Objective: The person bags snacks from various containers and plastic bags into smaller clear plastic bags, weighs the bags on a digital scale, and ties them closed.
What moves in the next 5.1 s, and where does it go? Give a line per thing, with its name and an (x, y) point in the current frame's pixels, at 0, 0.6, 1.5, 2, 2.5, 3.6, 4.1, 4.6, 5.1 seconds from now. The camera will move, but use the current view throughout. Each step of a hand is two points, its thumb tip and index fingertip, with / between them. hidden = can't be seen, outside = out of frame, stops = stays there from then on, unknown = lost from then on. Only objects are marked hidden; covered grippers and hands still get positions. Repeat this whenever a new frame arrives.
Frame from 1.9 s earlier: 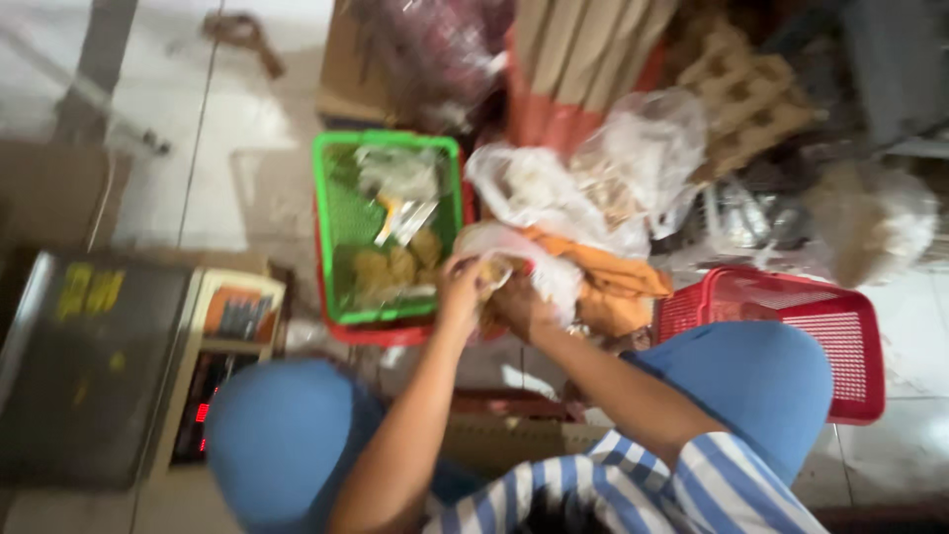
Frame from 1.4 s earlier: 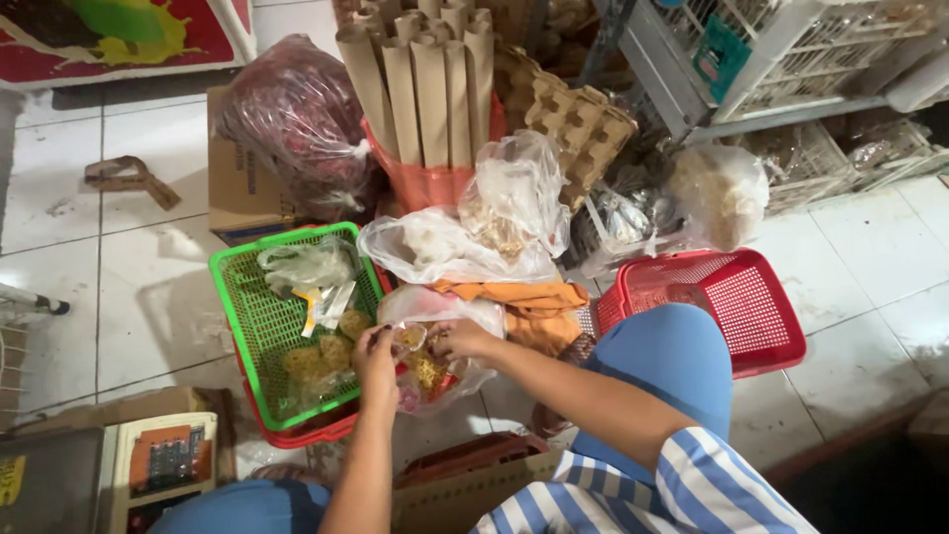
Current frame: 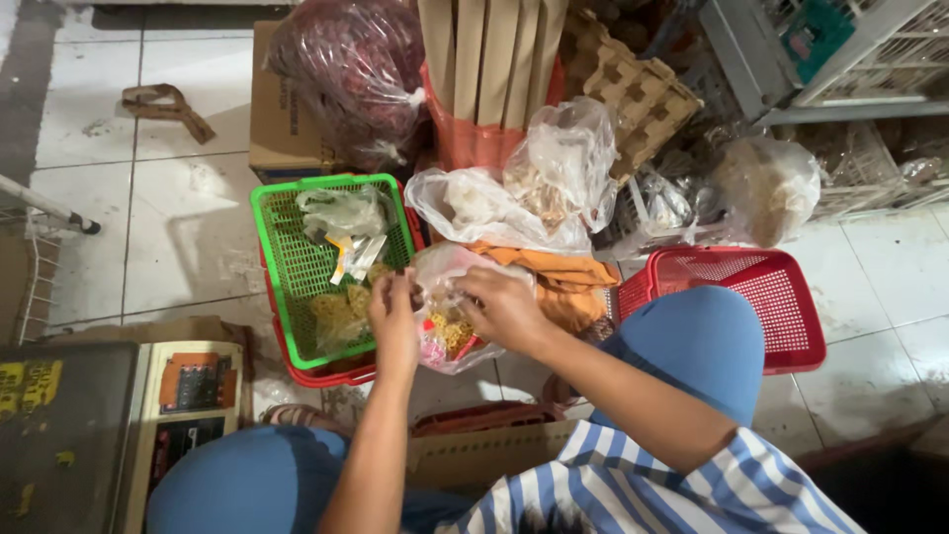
white and pink plastic bag of yellow snacks: (452, 311) (452, 311) (473, 303) (474, 297) (476, 301) (464, 314) stops
small clear plastic bag: (430, 300) (445, 298) (435, 302) (428, 308) (441, 307) (477, 317) (480, 315) (478, 317) (466, 311)
left hand: (405, 278)/(412, 280) (440, 297)/(441, 291) (407, 287)/(409, 291) (400, 296)/(402, 302) (415, 290)/(417, 295) (467, 302)/(467, 295) (469, 305)/(470, 294) (465, 299)/(464, 293) (450, 296)/(447, 293)
right hand: (463, 303)/(457, 289) (457, 291)/(454, 282) (465, 315)/(459, 306) (449, 324)/(440, 315) (470, 264)/(458, 266) (482, 305)/(476, 305) (482, 289)/(475, 292) (487, 291)/(475, 286) (486, 288)/(481, 285)

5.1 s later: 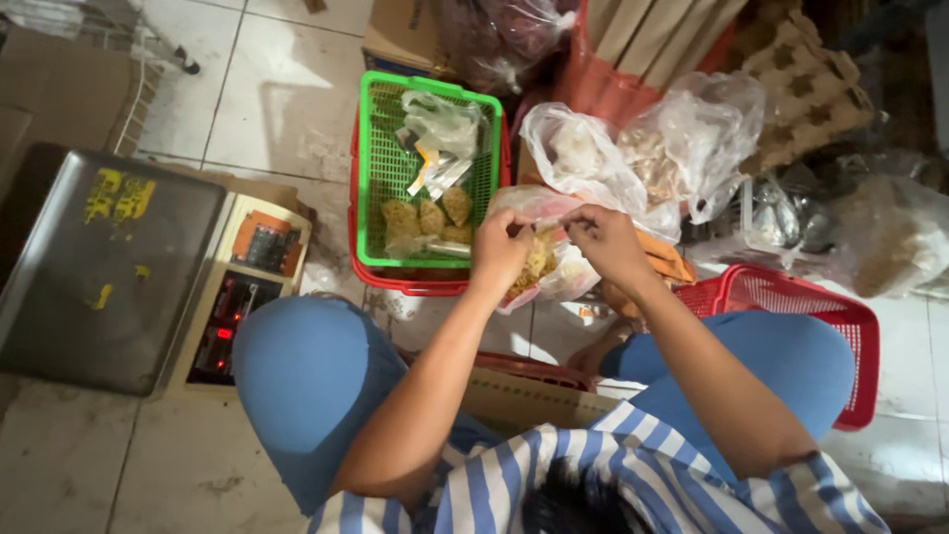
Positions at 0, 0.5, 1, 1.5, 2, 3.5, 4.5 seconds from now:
white and pink plastic bag of yellow snacks: (546, 255) (546, 255) (546, 255) (546, 255) (546, 255) (529, 243) (533, 246)
small clear plastic bag: (540, 249) (444, 203) (399, 227) (389, 227) (388, 228) (406, 218) (406, 218)
small clear plastic bag: hidden hidden hidden hidden hidden (454, 238) (531, 302)
left hand: (528, 229)/(525, 225) (407, 188)/(405, 180) (363, 223)/(356, 218) (398, 240)/(389, 228) (404, 243)/(390, 228) (454, 239)/(453, 235) (546, 298)/(539, 295)
right hand: (568, 232)/(563, 228) (469, 164)/(462, 160) (433, 248)/(441, 232) (417, 221)/(416, 222) (404, 203)/(408, 199) (520, 265)/(522, 265) (526, 217)/(516, 213)

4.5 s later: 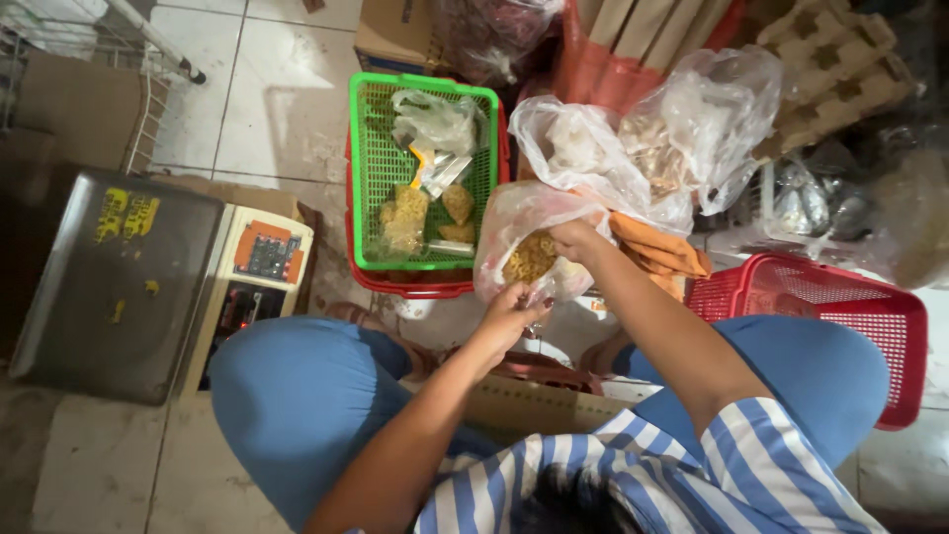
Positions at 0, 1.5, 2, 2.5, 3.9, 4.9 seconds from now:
white and pink plastic bag of yellow snacks: (537, 245) (536, 246) (536, 246) (534, 252) (539, 239) (568, 237)
small clear plastic bag: (534, 307) (553, 268) (555, 270) (543, 269) (413, 199) (413, 199)
left hand: (549, 304)/(542, 300) (553, 260)/(555, 250) (545, 247)/(549, 239) (544, 237)/(550, 236) (507, 277)/(482, 261) (539, 250)/(529, 201)
right hand: (528, 216)/(518, 211) (575, 246)/(563, 249) (567, 228)/(557, 232) (574, 271)/(569, 215) (548, 300)/(528, 270) (595, 236)/(588, 207)

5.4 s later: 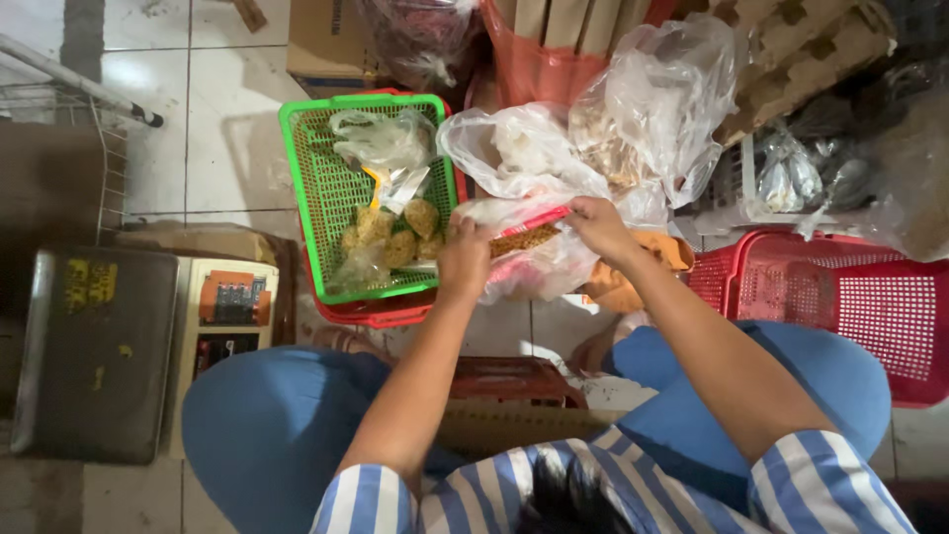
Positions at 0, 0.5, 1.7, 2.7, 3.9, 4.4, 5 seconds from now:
small clear plastic bag: hidden hidden hidden hidden (495, 268) (522, 254) (521, 251)
left hand: (481, 242)/(488, 232) (472, 230)/(482, 222) (499, 232)/(472, 208) (421, 277)/(423, 264) (478, 243)/(472, 242) (492, 250)/(483, 247) (479, 243)/(470, 236)
right hand: (564, 218)/(558, 218) (558, 218)/(554, 212) (538, 293)/(540, 224) (536, 265)/(535, 236) (502, 267)/(501, 261) (560, 244)/(562, 237) (555, 219)/(558, 236)

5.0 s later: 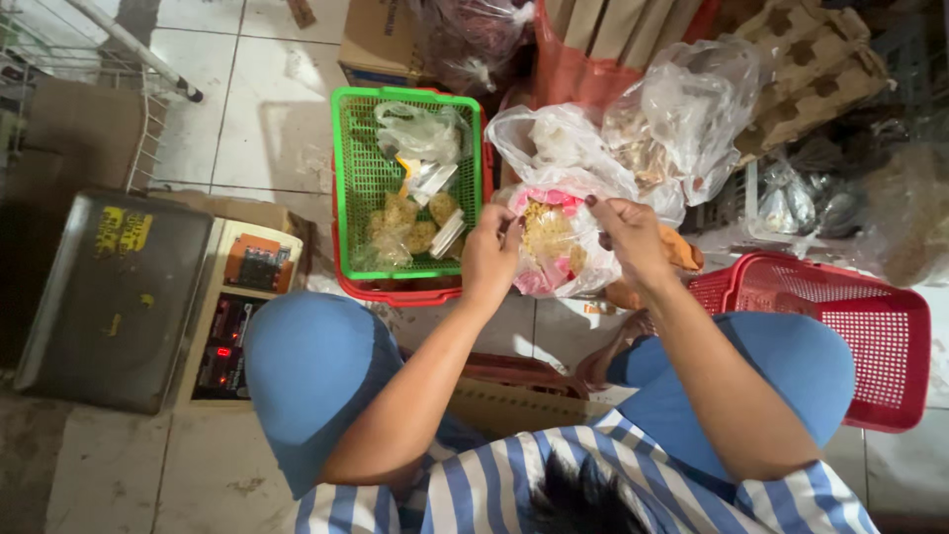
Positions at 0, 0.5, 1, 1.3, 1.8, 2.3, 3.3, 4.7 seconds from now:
white and pink plastic bag of yellow snacks: (558, 237) (558, 237) (558, 237) (575, 256) (572, 256) (561, 261) (561, 261) (572, 260)
small clear plastic bag: (556, 237) (533, 240) (530, 235) (518, 227) (513, 225) (532, 232) (548, 244) (537, 236)
left hand: (518, 223)/(510, 216) (521, 225)/(519, 226) (525, 226)/(517, 219) (520, 225)/(510, 216) (512, 221)/(505, 211) (534, 219)/(527, 206) (542, 227)/(545, 217) (535, 223)/(534, 213)
right hand: (590, 212)/(591, 229) (548, 230)/(562, 229) (556, 242)/(542, 229) (535, 265)/(536, 239) (538, 250)/(538, 236) (554, 235)/(548, 228) (564, 228)/(554, 227) (559, 256)/(541, 238)

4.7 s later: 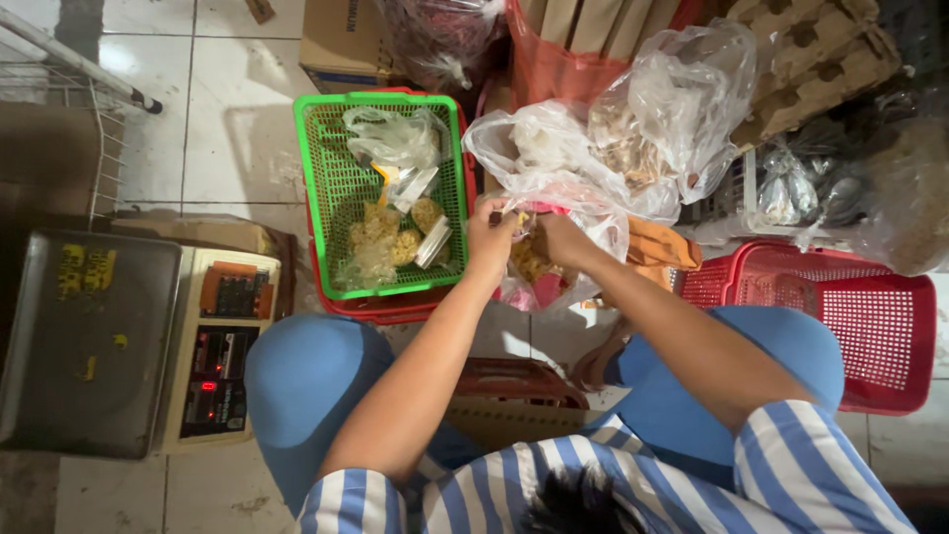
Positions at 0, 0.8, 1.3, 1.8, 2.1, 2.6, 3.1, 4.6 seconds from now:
small clear plastic bag: (517, 227) (533, 236) (533, 227) (506, 232) (508, 228) (528, 237) (529, 240) (363, 279)
left hand: (514, 214)/(513, 204) (525, 221)/(525, 210) (525, 214)/(527, 204) (491, 201)/(491, 200) (491, 207)/(490, 208) (518, 219)/(518, 215) (524, 226)/(527, 218) (347, 273)/(349, 266)
right hand: (542, 246)/(523, 229) (550, 226)/(535, 218) (551, 215)/(556, 202) (514, 269)/(523, 263) (521, 259)/(527, 253) (557, 235)/(548, 222) (550, 228)/(534, 217) (385, 273)/(379, 262)

